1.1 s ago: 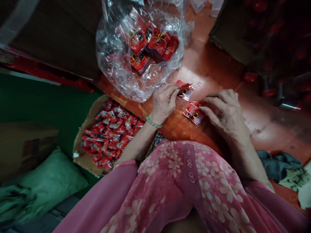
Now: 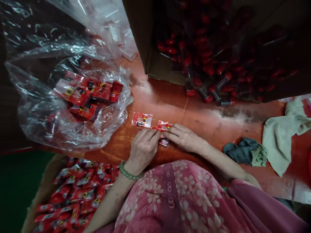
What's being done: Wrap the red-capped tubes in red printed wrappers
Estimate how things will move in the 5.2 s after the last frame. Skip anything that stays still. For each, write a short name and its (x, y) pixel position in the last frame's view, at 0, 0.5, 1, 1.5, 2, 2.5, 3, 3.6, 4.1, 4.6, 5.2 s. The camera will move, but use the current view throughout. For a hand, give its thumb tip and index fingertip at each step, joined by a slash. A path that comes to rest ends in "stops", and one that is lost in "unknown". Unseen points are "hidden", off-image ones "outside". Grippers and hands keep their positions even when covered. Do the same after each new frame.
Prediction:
red printed wrapper: (156, 131) (154, 129) (149, 131) (151, 138) (151, 139) (152, 140) (154, 142) (157, 144) (151, 142) (149, 141) (153, 131)
red-capped clear tube: (190, 86) (190, 86) (184, 95) (156, 138) (156, 139) (161, 138) (154, 142) (161, 141) (151, 137) (152, 139) (155, 130)
left hand: (157, 135)/(161, 133) (152, 131)/(156, 129) (152, 133)/(147, 135) (150, 144)/(149, 143) (151, 144)/(149, 145) (150, 144)/(151, 144) (156, 146)/(156, 140) (158, 145)/(160, 145) (158, 144)/(160, 146) (159, 144)/(160, 137) (146, 127)/(150, 119)
right hand: (168, 139)/(162, 137) (190, 107)/(180, 105) (182, 100)/(177, 92) (163, 142)/(155, 134) (162, 144)/(156, 136) (161, 143)/(163, 139) (156, 148)/(154, 143) (161, 146)/(161, 146) (150, 143)/(154, 139) (150, 138)/(156, 136) (155, 120)/(162, 123)

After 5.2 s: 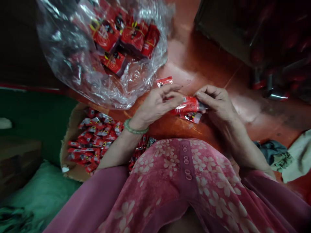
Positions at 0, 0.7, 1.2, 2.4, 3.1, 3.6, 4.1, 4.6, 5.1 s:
red printed wrapper: (186, 106) (165, 80) (165, 74) (158, 72) (160, 74) (160, 86) (128, 126) hidden hidden
red-capped clear tube: (194, 106) (179, 92) (179, 88) (172, 85) (171, 86) (166, 90) (130, 127) hidden hidden
red printed wrapper: (165, 83) (165, 83) (165, 83) (165, 83) (165, 83) (165, 83) (165, 83) (166, 89) (168, 95)
left hand: (185, 99)/(183, 90) (175, 89)/(178, 94) (174, 80)/(176, 88) (164, 75)/(176, 79) (170, 76)/(175, 85) (160, 76)/(171, 80) (132, 125)/(139, 120) (112, 135)/(100, 127) (168, 92)/(166, 94)
right hand: (194, 93)/(196, 99) (184, 100)/(182, 90) (185, 98)/(184, 90) (177, 98)/(176, 88) (172, 93)/(176, 88) (168, 104)/(174, 92) (157, 133)/(158, 124) (168, 84)/(171, 80) (170, 90)/(174, 93)

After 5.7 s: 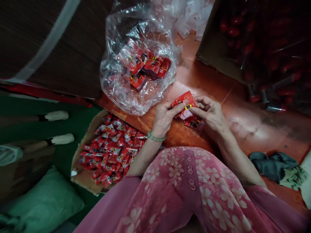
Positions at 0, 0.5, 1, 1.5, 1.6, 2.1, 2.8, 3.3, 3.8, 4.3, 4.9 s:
red printed wrapper: (184, 104) (192, 104) (195, 117) (204, 115) (202, 119) (206, 130) (216, 130) (217, 121) (215, 126) (209, 134) (202, 138)
red-capped clear tube: hidden hidden hidden hidden hidden hidden hidden hidden (249, 116) (225, 137) (217, 139)
left hand: (187, 103)/(182, 107) (192, 106)/(190, 106) (195, 122)/(186, 123) (195, 127)/(192, 125) (197, 127)/(193, 115) (202, 129)/(198, 129) (210, 131)/(205, 137) (213, 123)/(210, 128) (212, 129)/(207, 128) (207, 135)/(203, 133) (204, 142)/(201, 140)
right hand: (188, 109)/(191, 103) (194, 110)/(195, 105) (200, 114)/(196, 118) (213, 108)/(208, 111) (206, 119)/(201, 121) (206, 122)/(203, 126) (215, 128)/(211, 132) (261, 81)/(310, 70) (242, 124)/(248, 105) (223, 142)/(211, 128) (213, 144)/(203, 136)

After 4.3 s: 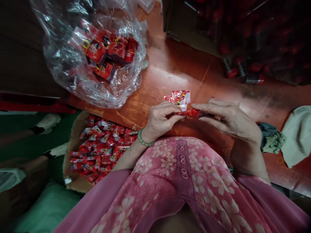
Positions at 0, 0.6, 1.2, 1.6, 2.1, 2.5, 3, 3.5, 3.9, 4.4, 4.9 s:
red printed wrapper: (185, 114) (182, 121) (182, 120) (181, 120) (179, 115) (183, 117) (182, 117) (179, 104) (159, 82) (157, 74) (152, 78)
red-capped clear tube: (202, 114) (197, 119) (197, 117) (197, 116) (193, 111) (194, 113) (193, 115) (190, 106) (171, 95) (168, 90) (165, 92)
left hand: (186, 117)/(182, 116) (186, 125)/(184, 124) (187, 120)/(184, 123) (185, 120)/(185, 124) (188, 118)/(184, 120) (192, 119)/(188, 122) (193, 123)/(190, 121) (181, 111)/(182, 102) (168, 93)/(173, 100) (162, 87)/(169, 91) (162, 86)/(170, 88)
right hand: (200, 120)/(188, 108) (193, 124)/(185, 119) unknown

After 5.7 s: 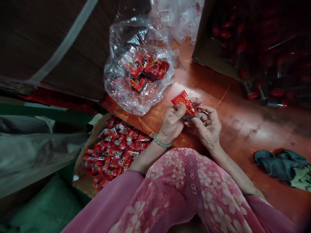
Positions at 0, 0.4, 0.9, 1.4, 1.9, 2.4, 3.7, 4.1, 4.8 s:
red printed wrapper: (184, 104) (185, 116) (111, 137) (116, 137) hidden hidden hidden hidden hidden
red-capped clear tube: (191, 111) (187, 118) (112, 138) (116, 138) hidden hidden hidden hidden hidden
red printed wrapper: hidden hidden (191, 117) (191, 117) (191, 117) (193, 111) (200, 116) (202, 119) (199, 128)
red-capped clear tube: hidden hidden hidden (251, 89) (251, 89) (251, 89) hidden (228, 117) (217, 127)
left hand: (188, 103)/(198, 103) (190, 121)/(199, 121) (117, 137)/(122, 143) (123, 133)/(119, 136) unknown
right hand: (192, 119)/(199, 111) (186, 129)/(196, 124) (190, 131)/(192, 126) (190, 129)/(189, 131) (201, 131)/(201, 120) (203, 123)/(199, 123) (250, 100)/(251, 89) (231, 122)/(236, 111) (218, 131)/(214, 124)

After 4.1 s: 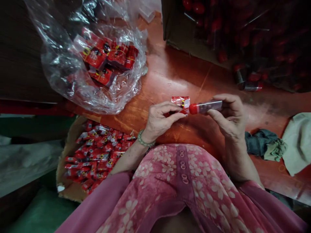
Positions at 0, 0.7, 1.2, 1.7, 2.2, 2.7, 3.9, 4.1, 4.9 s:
red printed wrapper: (181, 111) (179, 121) (178, 119) (176, 117) (175, 113) (161, 91) (157, 95) (162, 93) (161, 88)
red-capped clear tube: (206, 107) (196, 118) (191, 114) (186, 114) (190, 111) (175, 102) (169, 104) (171, 104) (170, 98)
left hand: (187, 115)/(183, 114) (183, 121)/(182, 120) (184, 123)/(185, 120) (183, 122)/(185, 118) (170, 104)/(174, 99) (171, 97)/(175, 105) (169, 98)/(175, 99) (175, 102)/(179, 101) (166, 93)/(174, 93)
right hand: (207, 112)/(212, 99) (197, 122)/(193, 116) (191, 117)/(189, 109) (185, 117)/(188, 111) (193, 111)/(197, 106) (176, 108)/(181, 103) (165, 112)/(172, 108) (168, 114)/(173, 109) (171, 105)/(172, 102)

